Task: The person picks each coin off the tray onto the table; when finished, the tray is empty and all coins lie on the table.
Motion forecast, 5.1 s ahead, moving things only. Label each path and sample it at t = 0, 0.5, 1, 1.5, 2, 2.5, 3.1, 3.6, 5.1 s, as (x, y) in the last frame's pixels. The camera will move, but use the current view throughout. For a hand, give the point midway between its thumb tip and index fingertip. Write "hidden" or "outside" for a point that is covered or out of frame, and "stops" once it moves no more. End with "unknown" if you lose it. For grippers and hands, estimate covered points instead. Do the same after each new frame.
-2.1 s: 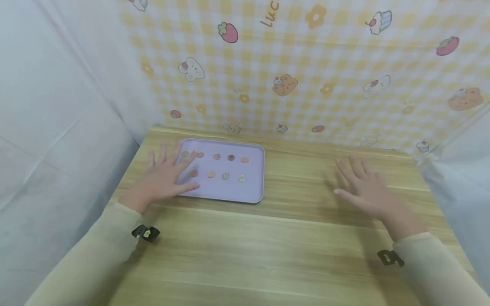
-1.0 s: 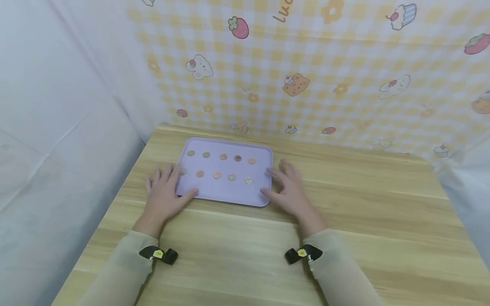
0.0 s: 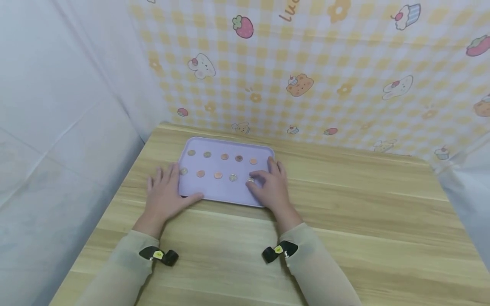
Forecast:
silver coin: (250, 180) (250, 182) (251, 180) (252, 179) (256, 175) (273, 174) (291, 183) (293, 187) (289, 189)
right hand: (247, 181) (247, 183) (242, 183) (247, 178) (251, 176) (268, 174) (286, 182) (288, 187) (287, 190)

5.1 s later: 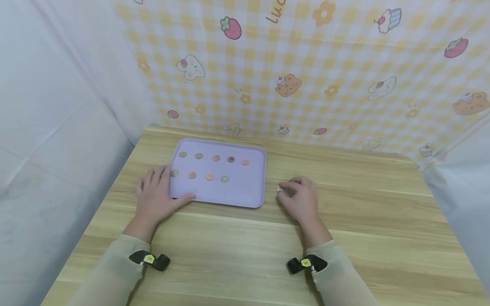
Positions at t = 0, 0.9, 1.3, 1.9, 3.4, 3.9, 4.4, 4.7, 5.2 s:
copper coin: (245, 162) (245, 162) (245, 162) (245, 162) hidden hidden hidden hidden (240, 171)
right hand: (279, 189) (257, 169) (250, 163) (241, 165) (243, 170) (236, 172) stops

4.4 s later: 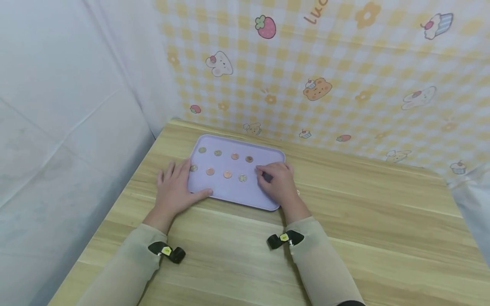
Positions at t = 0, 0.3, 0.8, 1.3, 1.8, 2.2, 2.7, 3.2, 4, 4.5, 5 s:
copper coin: hidden hidden (259, 172) (261, 171) (268, 167) (280, 164) (299, 168) (299, 171) hidden hidden hidden
right hand: (254, 172) (251, 173) (253, 172) (256, 169) (264, 164) (276, 163) (295, 168) stops

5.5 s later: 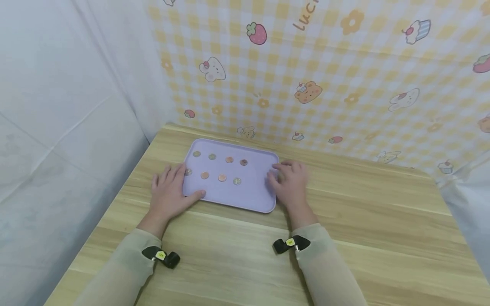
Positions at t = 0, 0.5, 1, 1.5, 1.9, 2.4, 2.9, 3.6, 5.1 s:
right hand: (269, 170) (243, 176) (234, 180) (234, 184) (233, 186) (232, 189) (226, 189) (227, 187) (229, 183)

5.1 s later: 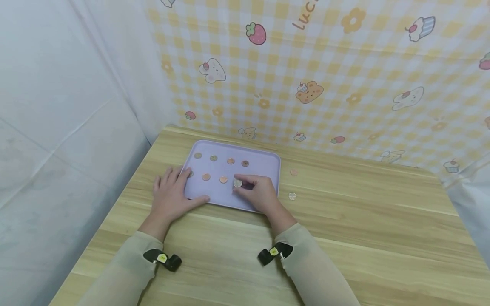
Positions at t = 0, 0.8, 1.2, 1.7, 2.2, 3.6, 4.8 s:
silver coin: (237, 183) (255, 179) (282, 181) (300, 186) (315, 193) hidden hidden
right hand: (231, 184) (248, 179) (276, 180) (294, 186) (310, 194) (312, 200) (299, 189)

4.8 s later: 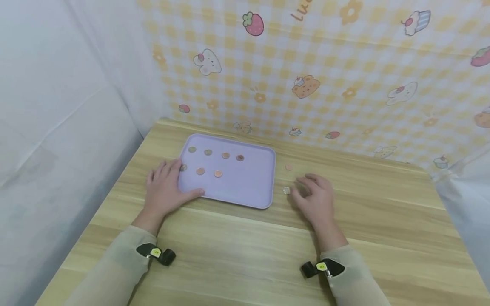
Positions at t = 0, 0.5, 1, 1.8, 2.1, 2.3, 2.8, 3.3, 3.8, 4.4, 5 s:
dark brown coin: (240, 157) (240, 157) (240, 157) (240, 157) (240, 157) (239, 159) hidden hidden hidden (246, 161) (259, 159)
right hand: (293, 185) (277, 175) (256, 167) (242, 159) (235, 159) (235, 160) (239, 166) (241, 168) (235, 168) (239, 161) (250, 152)

